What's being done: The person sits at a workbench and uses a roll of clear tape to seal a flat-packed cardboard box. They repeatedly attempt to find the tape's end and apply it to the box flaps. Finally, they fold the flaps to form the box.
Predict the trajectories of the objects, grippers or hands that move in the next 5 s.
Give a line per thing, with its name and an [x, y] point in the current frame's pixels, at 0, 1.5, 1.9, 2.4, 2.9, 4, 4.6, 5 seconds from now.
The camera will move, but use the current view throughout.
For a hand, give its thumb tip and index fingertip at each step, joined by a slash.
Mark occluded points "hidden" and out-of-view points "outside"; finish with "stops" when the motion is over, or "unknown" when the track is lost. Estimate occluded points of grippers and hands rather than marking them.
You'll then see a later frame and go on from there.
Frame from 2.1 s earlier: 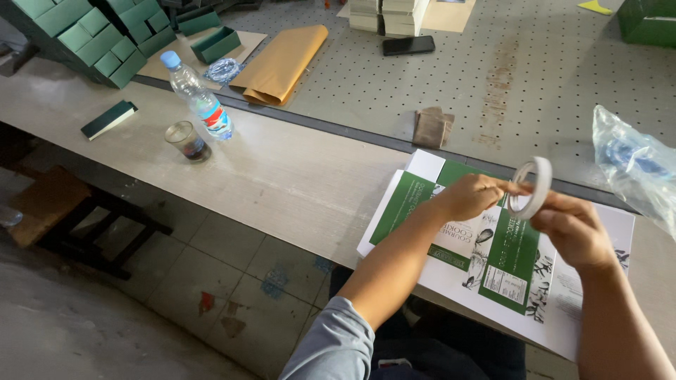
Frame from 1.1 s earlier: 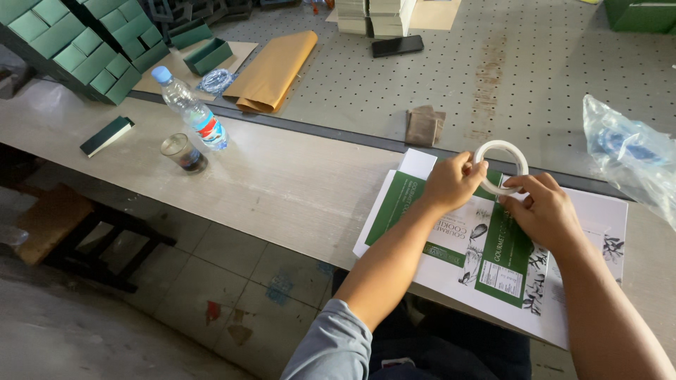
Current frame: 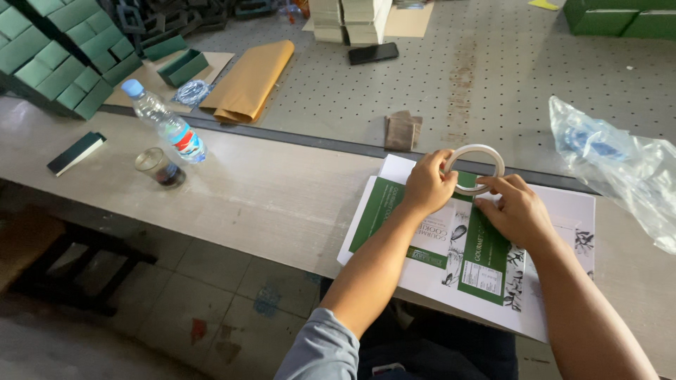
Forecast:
white tape roll: [473, 170] [463, 176] [464, 177] [464, 179] [471, 182] [476, 182] stops
left hand: [451, 173]/[454, 156] [441, 182]/[439, 176] [441, 185]/[441, 180] [441, 187]/[445, 182] [458, 183]/[463, 179] [466, 179]/[473, 177] [471, 186]/[473, 186] [480, 196]/[482, 193]
right hand: [479, 203]/[477, 182] [478, 205]/[477, 187] [480, 201]/[480, 187] [477, 202]/[479, 189] [476, 206]/[483, 191] stops

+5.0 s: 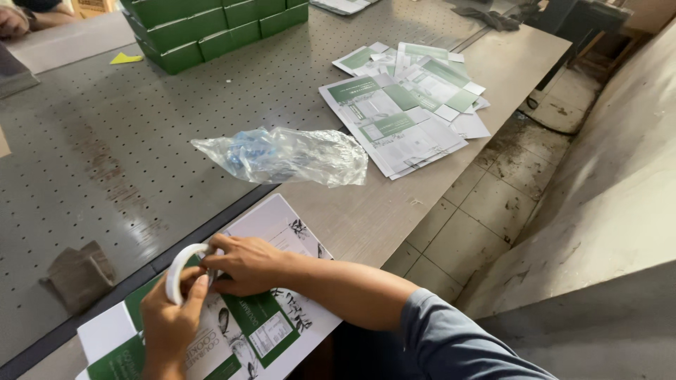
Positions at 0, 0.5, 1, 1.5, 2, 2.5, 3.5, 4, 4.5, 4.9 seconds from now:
white tape roll: [191, 273] [187, 273] [198, 269] [181, 281] [186, 271] [198, 264] [198, 276] [193, 273] [195, 284] [196, 299]
left hand: [201, 280]/[202, 274] [173, 267]/[171, 271] [170, 265]/[166, 263] [168, 269]/[160, 255] [167, 269]/[160, 259] [156, 269]/[176, 253] [173, 283]/[185, 249] [193, 279]/[177, 248] [170, 282]/[182, 252] [175, 281]/[184, 279]
right hand: [209, 288]/[203, 266] [217, 276]/[206, 265] [207, 260]/[200, 239] [199, 303]/[185, 282] [202, 286]/[198, 268] [204, 270]/[204, 240] [199, 307]/[175, 252] [207, 312]/[175, 245] [205, 319]/[164, 256] [210, 331]/[166, 273]

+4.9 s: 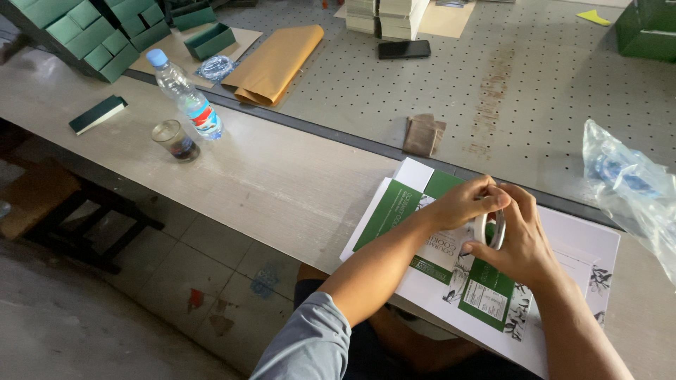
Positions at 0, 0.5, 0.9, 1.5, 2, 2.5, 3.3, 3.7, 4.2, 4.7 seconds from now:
white tape roll: [489, 224] [493, 228] [479, 233] [488, 238] [509, 223] [503, 220] [504, 219] [506, 221] [513, 218] [509, 213]
left hand: [506, 200]/[497, 204] [509, 203]/[513, 203] [500, 181]/[495, 186] [501, 182]/[494, 195] [515, 212]/[515, 206] [498, 209]/[506, 209] [497, 219]/[496, 222] [493, 218]/[491, 222] [498, 214]/[499, 221] [500, 211]/[507, 212]
right hand: [467, 249]/[491, 188] [476, 248]/[488, 192] [456, 258]/[475, 212] [497, 229]/[508, 208] [521, 211]/[524, 207] [511, 220]/[514, 212] [510, 220]/[506, 210] [506, 221]/[504, 213] [515, 219]/[512, 210] [516, 216]/[516, 210]

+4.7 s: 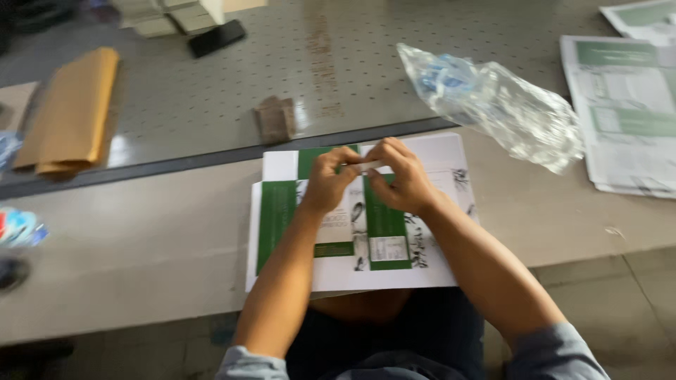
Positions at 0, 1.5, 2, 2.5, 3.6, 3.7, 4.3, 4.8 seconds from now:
left hand: [360, 168]/[366, 165] [364, 173]/[370, 171] [358, 179]/[364, 176] [354, 178]/[366, 174] [358, 179]/[367, 183] [358, 180]/[368, 179] [366, 176]/[369, 183] [361, 178]/[372, 176]
right hand: [370, 169]/[367, 164] [372, 173]/[370, 167] [376, 173]/[373, 168] [382, 180]/[375, 170] [382, 183]/[377, 175] stops

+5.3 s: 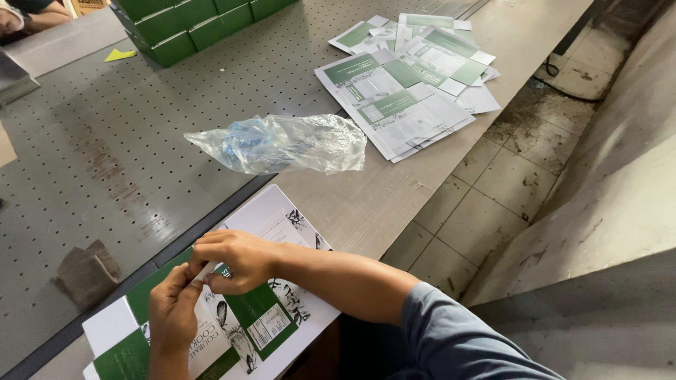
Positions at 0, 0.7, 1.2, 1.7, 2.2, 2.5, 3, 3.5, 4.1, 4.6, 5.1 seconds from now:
left hand: [198, 280]/[211, 267] [197, 282]/[210, 276] [198, 281]/[210, 272] [198, 284]/[213, 273] [198, 282]/[210, 269] [197, 282]/[211, 268] [197, 289]/[206, 279] [200, 287]/[212, 275] [199, 281]/[208, 285] stops
right hand: [211, 278]/[200, 276] [215, 275]/[201, 273] [210, 278]/[202, 275] [213, 274]/[201, 273] [210, 276]/[200, 272] [212, 276]/[201, 273] [197, 285]/[193, 283] [209, 275]/[203, 270] [207, 278]/[202, 273] stops

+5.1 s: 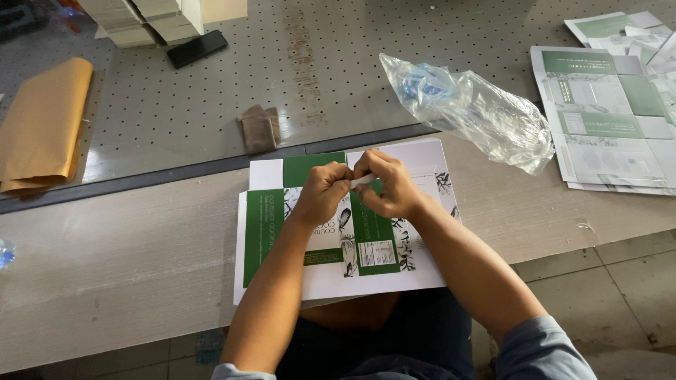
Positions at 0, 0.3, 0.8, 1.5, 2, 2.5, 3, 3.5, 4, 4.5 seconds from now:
left hand: [348, 185]/[353, 191] [347, 188]/[355, 192] [348, 186]/[354, 192] [351, 182]/[359, 183] [358, 179]/[361, 181] [355, 180]/[355, 188] [354, 181]/[361, 183] [353, 182]/[359, 186] [354, 182]/[362, 178] [352, 183]/[345, 194]

